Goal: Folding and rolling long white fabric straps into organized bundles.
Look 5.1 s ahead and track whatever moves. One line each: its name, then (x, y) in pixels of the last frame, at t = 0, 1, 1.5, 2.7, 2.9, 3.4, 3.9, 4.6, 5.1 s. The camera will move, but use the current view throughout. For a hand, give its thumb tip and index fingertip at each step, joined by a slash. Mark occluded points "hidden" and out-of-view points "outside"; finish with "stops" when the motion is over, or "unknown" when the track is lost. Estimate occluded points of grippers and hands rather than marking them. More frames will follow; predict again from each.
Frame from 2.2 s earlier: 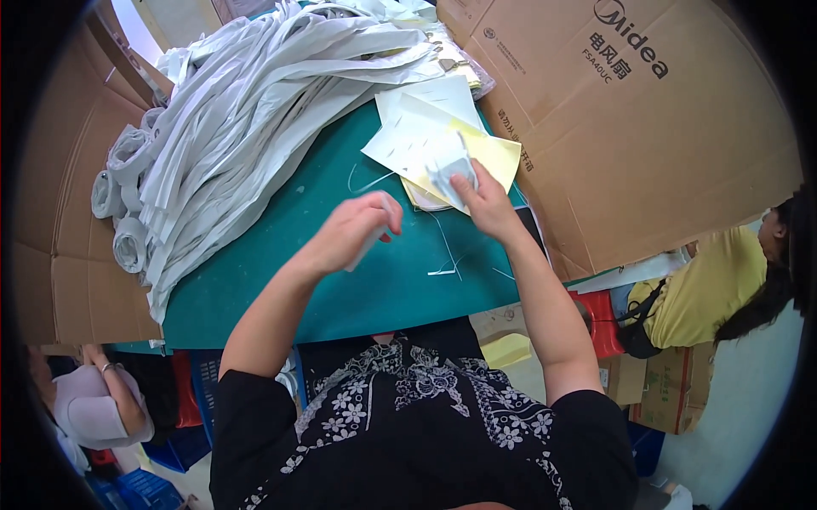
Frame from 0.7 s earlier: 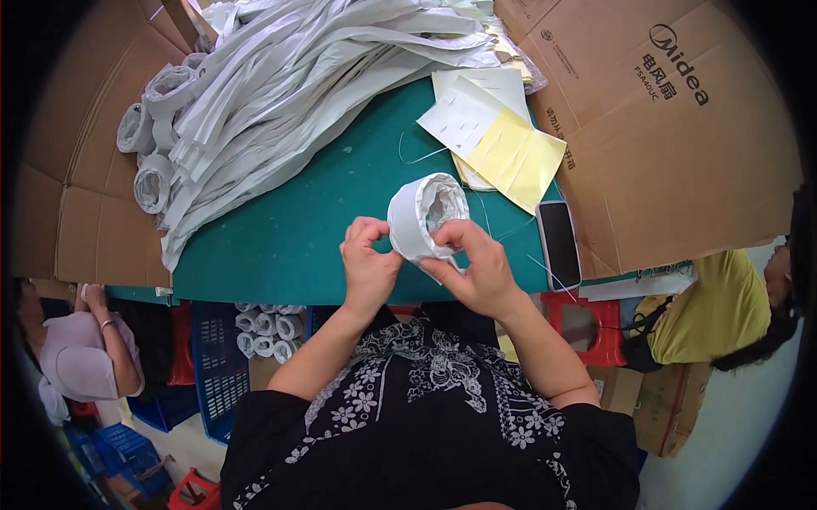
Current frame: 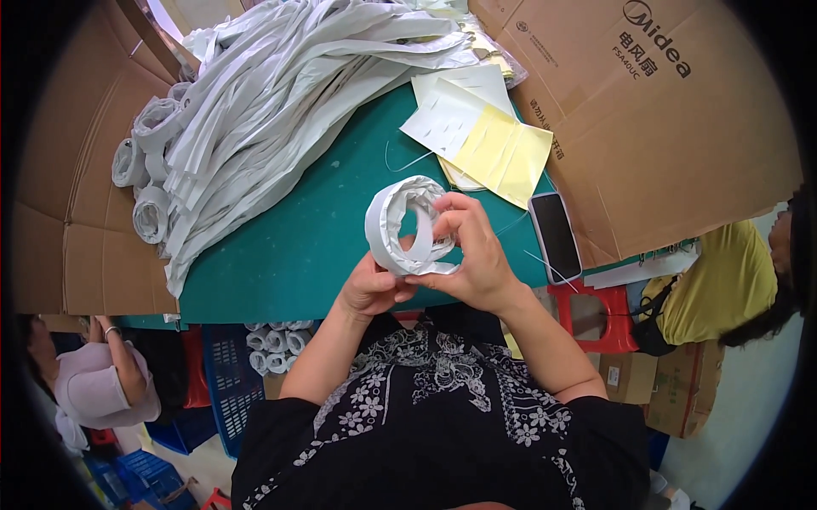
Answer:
rolled white strap: (408, 227) (428, 203) (430, 276) (422, 249) (413, 256) (387, 300) (203, 288) (193, 285) (186, 284)
long white strap with metal clasp: hidden hidden hidden hidden hidden hidden hidden (203, 125) (333, 114)
small white sticker: hidden (436, 234) (423, 279) hidden hidden hidden hidden hidden hidden
left hand: (389, 279)/(412, 236) (424, 254)/(418, 242) (406, 277)/(419, 271) (403, 278)/(409, 254) (395, 273)/(400, 246) (400, 323)/(378, 251) (232, 294)/(218, 282) (215, 113)/(205, 113) (364, 147)/(355, 151)
right hand: (415, 274)/(427, 238) (430, 254)/(431, 228) (434, 288)/(424, 276) (439, 235)/(417, 247) (434, 242)/(418, 252) (396, 299)/(387, 295) (347, 275)/(340, 249) (379, 223)/(380, 223) (348, 84)/(327, 114)

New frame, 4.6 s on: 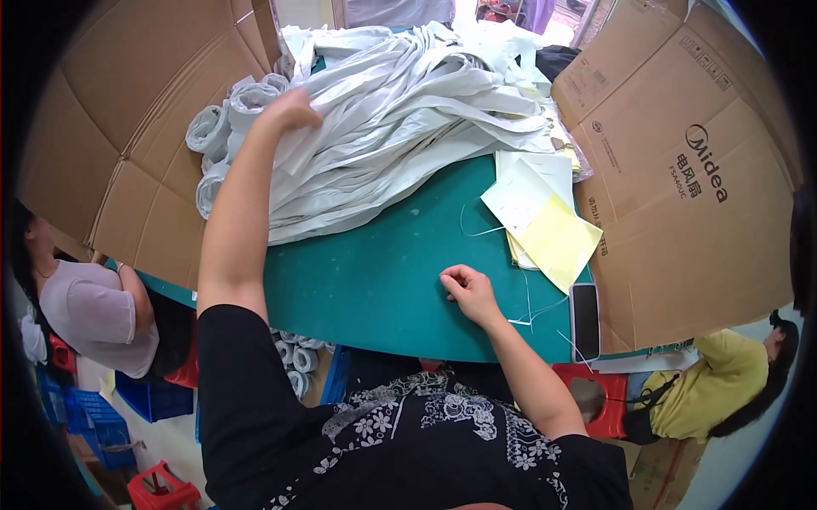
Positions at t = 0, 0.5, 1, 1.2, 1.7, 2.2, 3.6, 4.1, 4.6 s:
long white strap with metal clasp: (304, 127) (435, 167) (436, 202) (437, 204) (446, 236) (413, 224) (496, 191) (480, 203) (480, 213)
left hand: (321, 121)/(308, 115) (459, 207)/(448, 208) (433, 300)/(432, 278) (438, 297)/(459, 289) (449, 343)/(467, 334) (426, 353)/(424, 347) (464, 277)/(468, 259) (433, 300)/(433, 297) (417, 334)/(418, 328)
right hand: (444, 276)/(442, 276) (454, 144)/(425, 163) (433, 200)/(431, 207) (432, 216)/(427, 215) (448, 254)/(438, 259) (410, 259)/(411, 253) (523, 106)/(533, 99) (471, 261)/(451, 263) (455, 270)/(439, 268)

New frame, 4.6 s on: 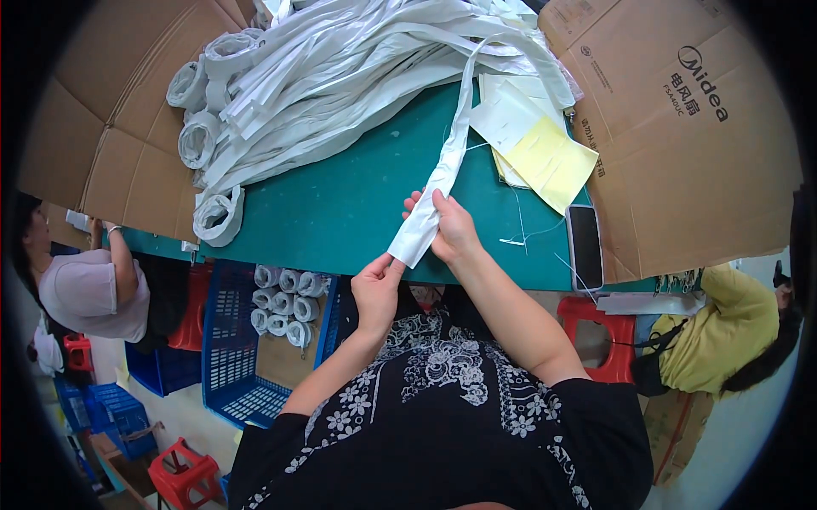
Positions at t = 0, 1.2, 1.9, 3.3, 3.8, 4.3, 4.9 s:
long white strap with metal clasp: (460, 127) (446, 142) (448, 130) (463, 116) (476, 144) (483, 165) (472, 192)
left hand: (400, 256)/(402, 252) (391, 317)/(393, 320) (398, 281)/(427, 274) (391, 280)/(403, 268) (422, 277)/(435, 272) (458, 245)/(464, 254) (456, 241)/(469, 254)
right hand: (438, 189)/(422, 189) (456, 109)/(444, 120) (450, 102)/(441, 107) (539, 25)/(540, 38) (453, 201)/(444, 196) (474, 221)/(460, 211) (467, 245)/(466, 244)

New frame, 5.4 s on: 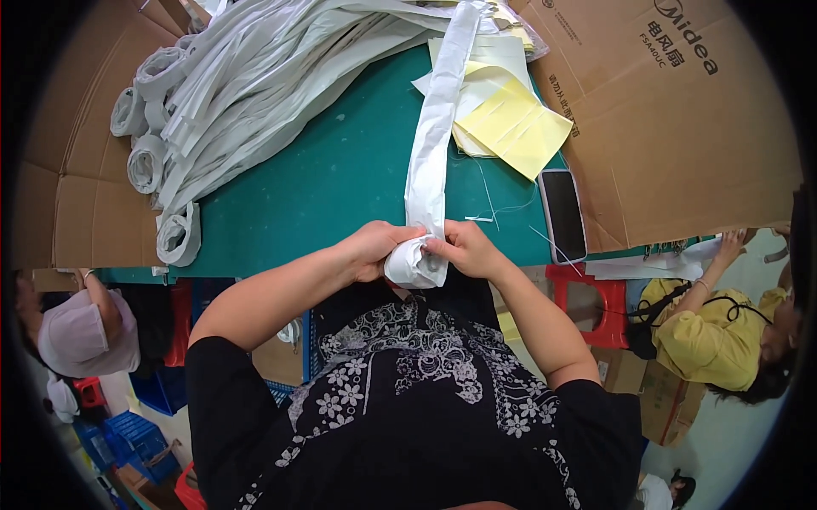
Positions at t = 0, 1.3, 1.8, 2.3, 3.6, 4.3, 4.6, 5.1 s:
long white strap with metal clasp: (426, 178) (423, 189) (429, 194) (429, 191) (413, 179) (433, 176) (432, 198) (431, 213)
left hand: (417, 223)/(425, 244) (414, 243)/(422, 199) (419, 270)/(424, 251) (411, 193)/(423, 207) (412, 154)/(426, 175) (412, 200)/(413, 188) (415, 203)/(425, 203) (432, 229)/(431, 228)
right hand: (424, 244)/(419, 245) (416, 245)/(405, 238) (434, 222)/(413, 210) (428, 193)/(418, 180) (415, 195)/(398, 177) (425, 169)/(414, 152) (435, 193)/(419, 159) (456, 189)/(441, 165)

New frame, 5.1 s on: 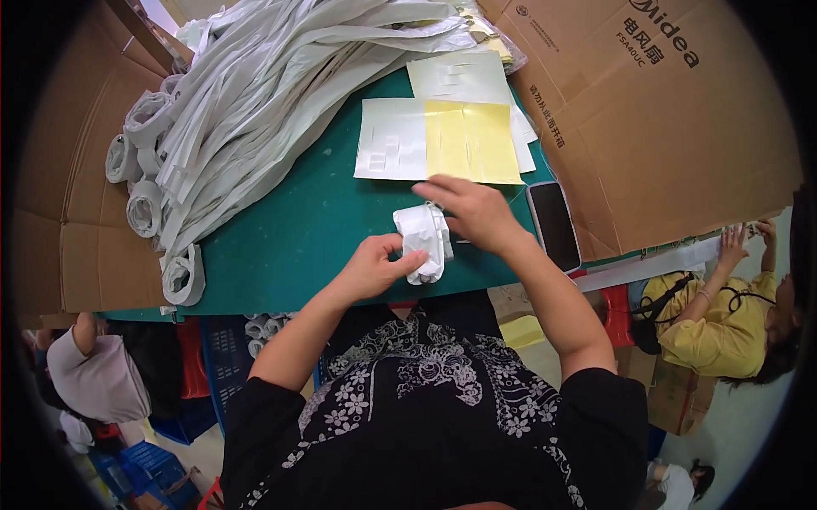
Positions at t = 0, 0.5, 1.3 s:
long white strap with metal clasp: (423, 242) (421, 227) (562, 195)
left hand: (424, 258)/(423, 256) (438, 266)/(426, 253) (390, 245)/(402, 222)
right hand: (445, 216)/(428, 195) (441, 259)/(446, 238) (584, 210)/(576, 196)

